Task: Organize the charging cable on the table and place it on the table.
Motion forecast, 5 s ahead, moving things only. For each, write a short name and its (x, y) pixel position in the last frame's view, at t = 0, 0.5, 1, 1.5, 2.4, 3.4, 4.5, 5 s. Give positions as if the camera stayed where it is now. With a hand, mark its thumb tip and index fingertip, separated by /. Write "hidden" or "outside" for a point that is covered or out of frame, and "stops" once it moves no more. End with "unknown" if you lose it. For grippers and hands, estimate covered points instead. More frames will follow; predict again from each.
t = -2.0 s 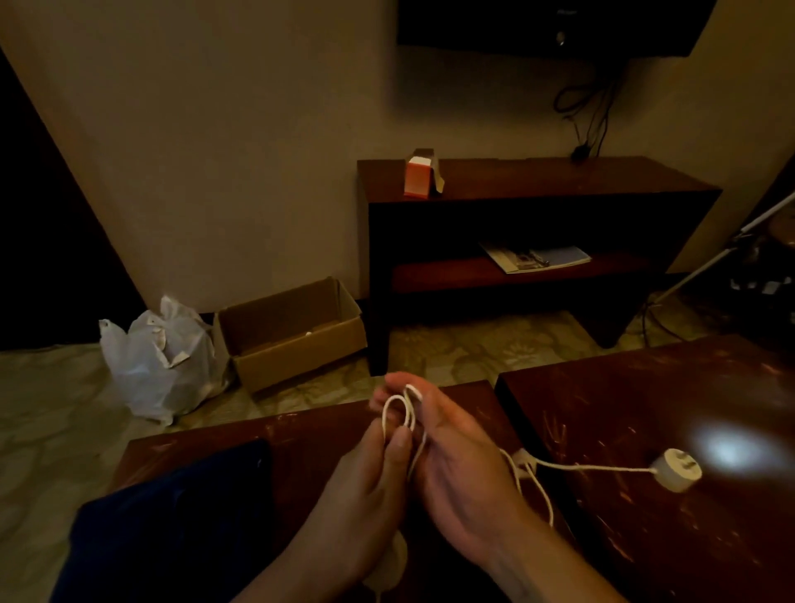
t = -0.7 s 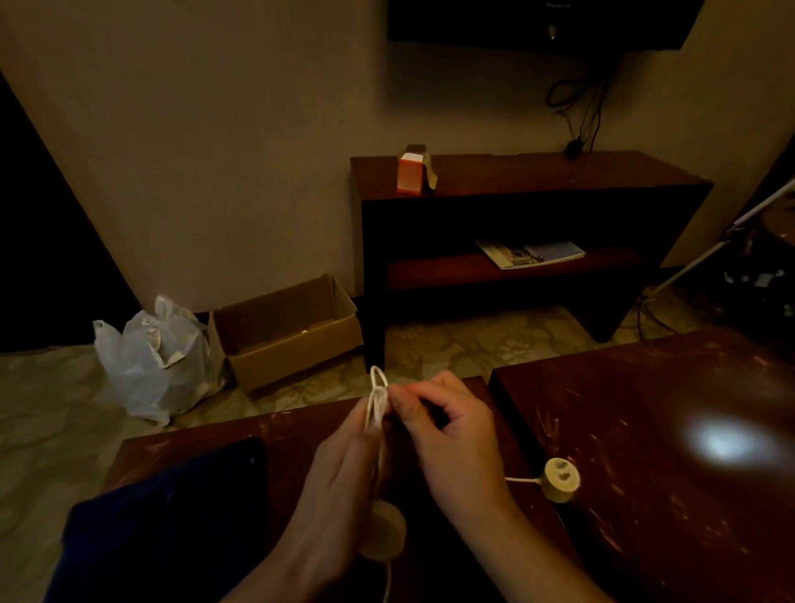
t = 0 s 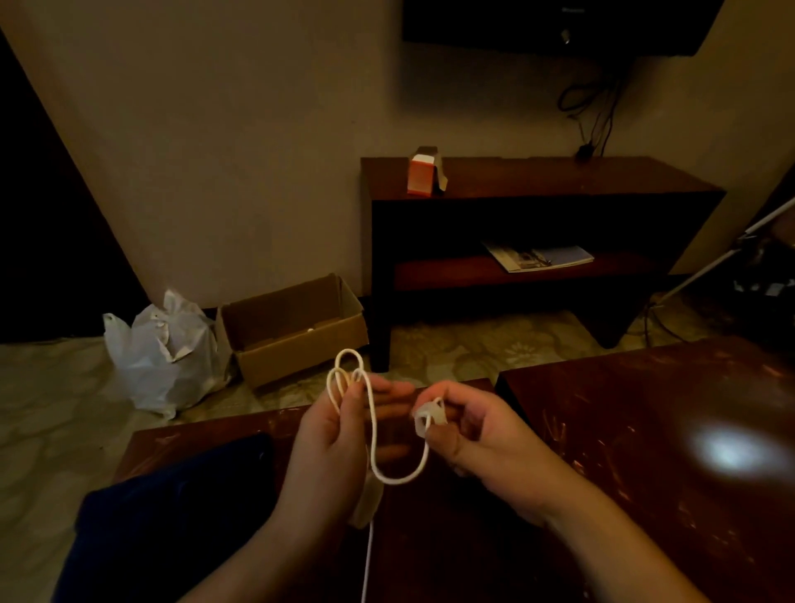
white charging cable with plug: (373, 435) (377, 427) (370, 421) (358, 416) (354, 414) (347, 411) (337, 417) (325, 399)
left hand: (359, 381)/(395, 387) (425, 431)/(419, 382) (405, 421)/(415, 377) (386, 402)/(406, 386) (386, 405)/(397, 392) (388, 389)/(416, 374) (407, 424)/(413, 401) (390, 404)/(388, 359)
right hand: (417, 427)/(410, 414) (397, 414)/(397, 387) (411, 401)/(417, 382) (386, 412)/(395, 407) (393, 411)/(386, 414) (400, 406)/(383, 403) (392, 415)/(409, 404) (419, 397)/(426, 422)

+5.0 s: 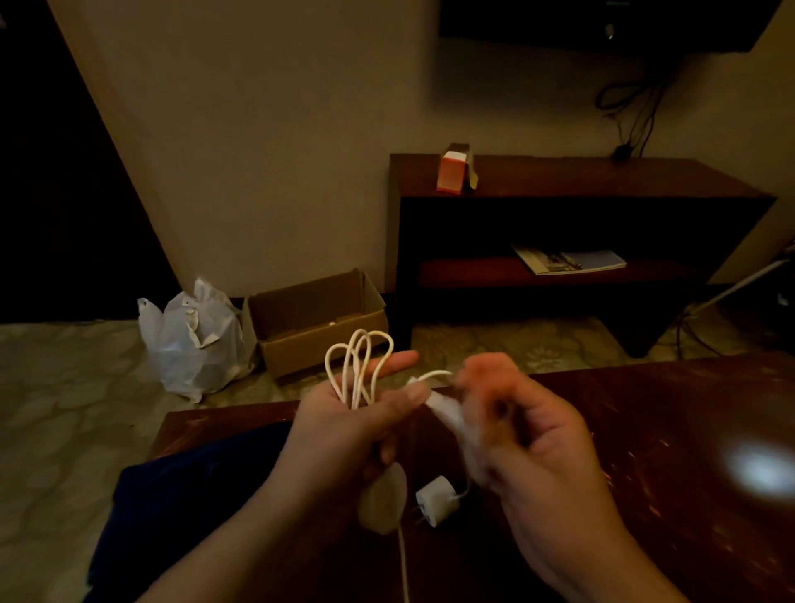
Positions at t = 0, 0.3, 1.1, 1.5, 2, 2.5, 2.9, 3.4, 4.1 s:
white charging cable with plug: (360, 392) (365, 386) (381, 387) (373, 397) (365, 396) (427, 421) (384, 391) (365, 384) (370, 386)
left hand: (424, 400)/(421, 356) (417, 380)/(431, 353) (415, 383)/(440, 348) (390, 358)/(418, 361) (374, 358)/(395, 361) (436, 414)/(460, 430) (402, 384)/(431, 379) (392, 376)/(416, 372) (405, 395)/(411, 366)
right hand: (456, 396)/(464, 421) (455, 398)/(465, 347) (418, 406)/(391, 443) (414, 470)/(438, 500) (566, 351)/(536, 350) (474, 361)/(443, 347) (470, 372)/(470, 325) (416, 416)/(407, 401) (416, 406)/(411, 399)

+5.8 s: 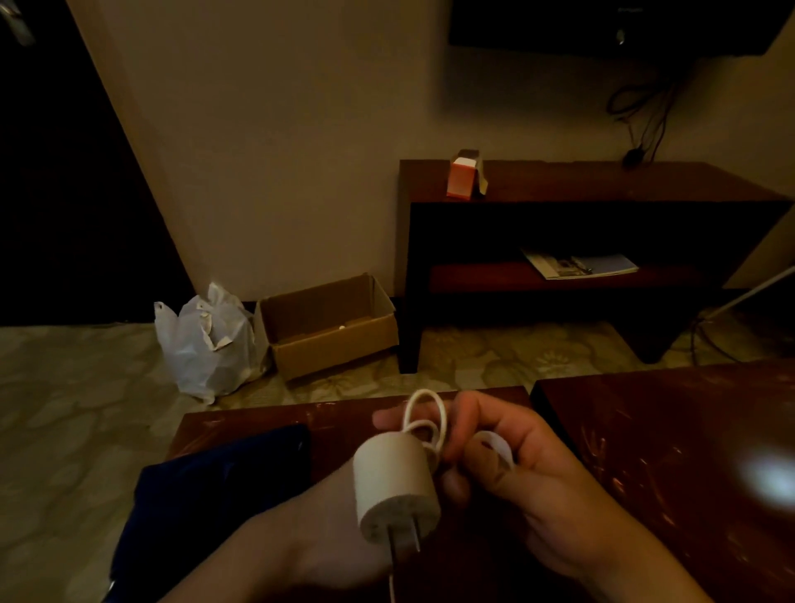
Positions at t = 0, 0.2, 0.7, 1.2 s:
white charging cable with plug: (412, 460) (416, 488) (422, 424) (417, 403)
right hand: (443, 424)/(438, 442) (450, 457)/(441, 455) (427, 411)/(431, 419) (460, 396)/(428, 389)

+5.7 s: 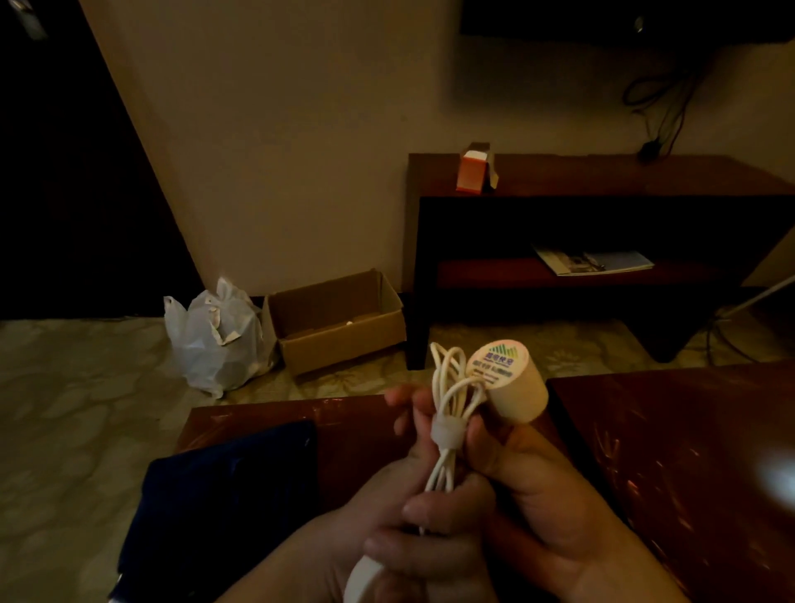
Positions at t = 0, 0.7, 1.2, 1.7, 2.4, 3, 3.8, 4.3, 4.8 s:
white charging cable with plug: (448, 431) (458, 385) (461, 388) (539, 353) (596, 361) (478, 407) (475, 434) (743, 447) outside
right hand: (456, 422)/(397, 399) (467, 382)/(444, 377) (473, 398)/(445, 372) (524, 359)/(538, 328) (578, 342)/(547, 335) (455, 411)/(434, 387) (466, 466)/(447, 409) (735, 478)/(730, 438) outside

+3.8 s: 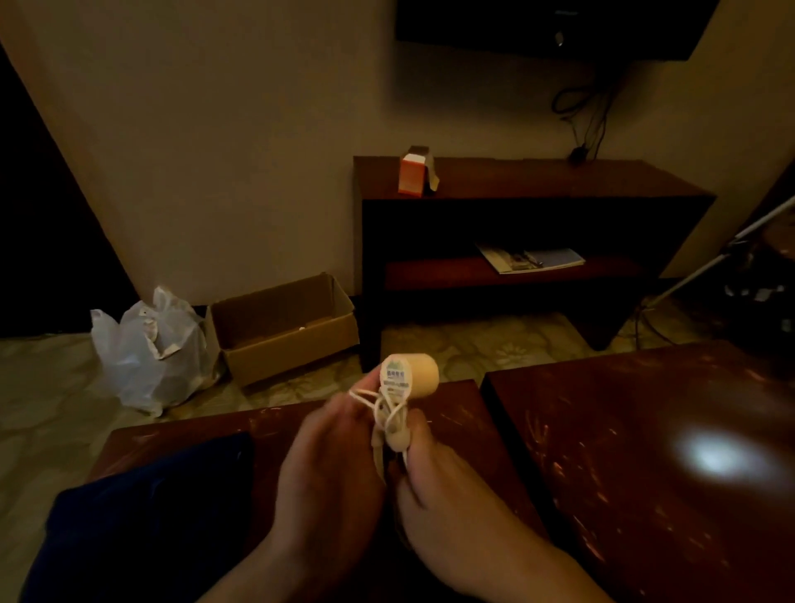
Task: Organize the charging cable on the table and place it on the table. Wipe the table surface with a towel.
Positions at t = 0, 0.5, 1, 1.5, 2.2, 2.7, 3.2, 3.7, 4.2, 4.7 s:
white charging cable with plug: (396, 433) (633, 423) (702, 448) (687, 429) (679, 431) stops
dark blue towel: (143, 525) (143, 525) (143, 525) (143, 525) (143, 525) (146, 548) (111, 541) (165, 437) (150, 520) (194, 567)
left hand: (354, 388)/(395, 370) (642, 355)/(644, 339) (711, 429)/(725, 410) (684, 396)/(662, 370) (410, 423)/(421, 371) outside/(135, 525) (54, 471)/(80, 451) (18, 309)/(60, 295) outside/(52, 590) outside/(179, 538)
right hand: (390, 465)/(369, 410) (630, 452)/(626, 416) (735, 470)/(728, 420) (735, 460)/(742, 412) (445, 454)/(417, 392) outside/(152, 526) (134, 540)/(155, 439) (213, 318)/(207, 325) (257, 579)/(207, 569) (168, 593)/(206, 503)

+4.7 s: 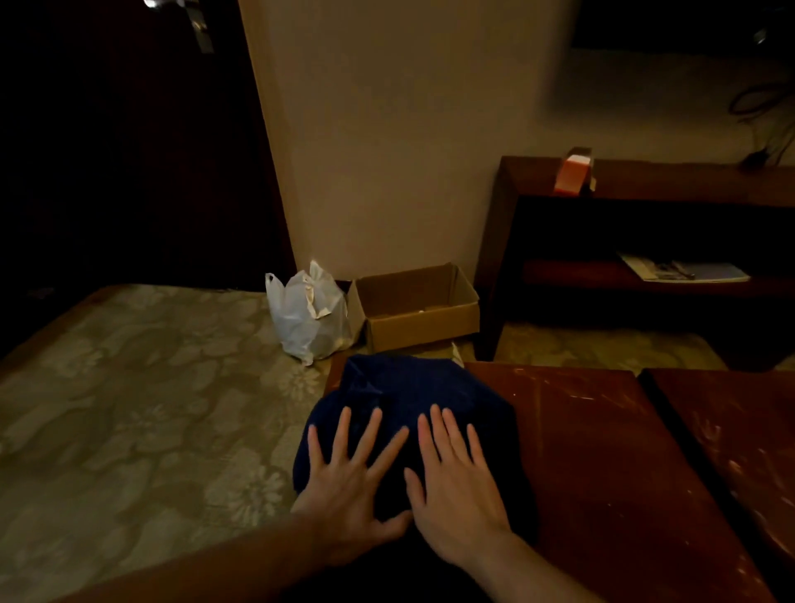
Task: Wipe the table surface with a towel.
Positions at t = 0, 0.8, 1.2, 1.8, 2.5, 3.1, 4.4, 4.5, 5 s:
dark blue towel: (410, 460) (500, 407) (513, 411) (604, 436) (578, 535) (430, 544) (711, 582) (706, 582) (471, 533)
left hand: (413, 512)/(400, 437) (501, 427)/(503, 367) (508, 432)/(515, 375) (586, 480)/(609, 425) (539, 601)/(583, 527) outside/(440, 540) outside/(710, 545) outside/(702, 542) outside/(457, 539)
right hand: (406, 468)/(421, 416) (492, 395)/(497, 354) (504, 398)/(511, 357) (594, 439)/(613, 393) (550, 550)/(592, 486) (396, 574)/(455, 522) (668, 565)/(703, 505) (664, 560)/(697, 499) (433, 563)/(483, 490)

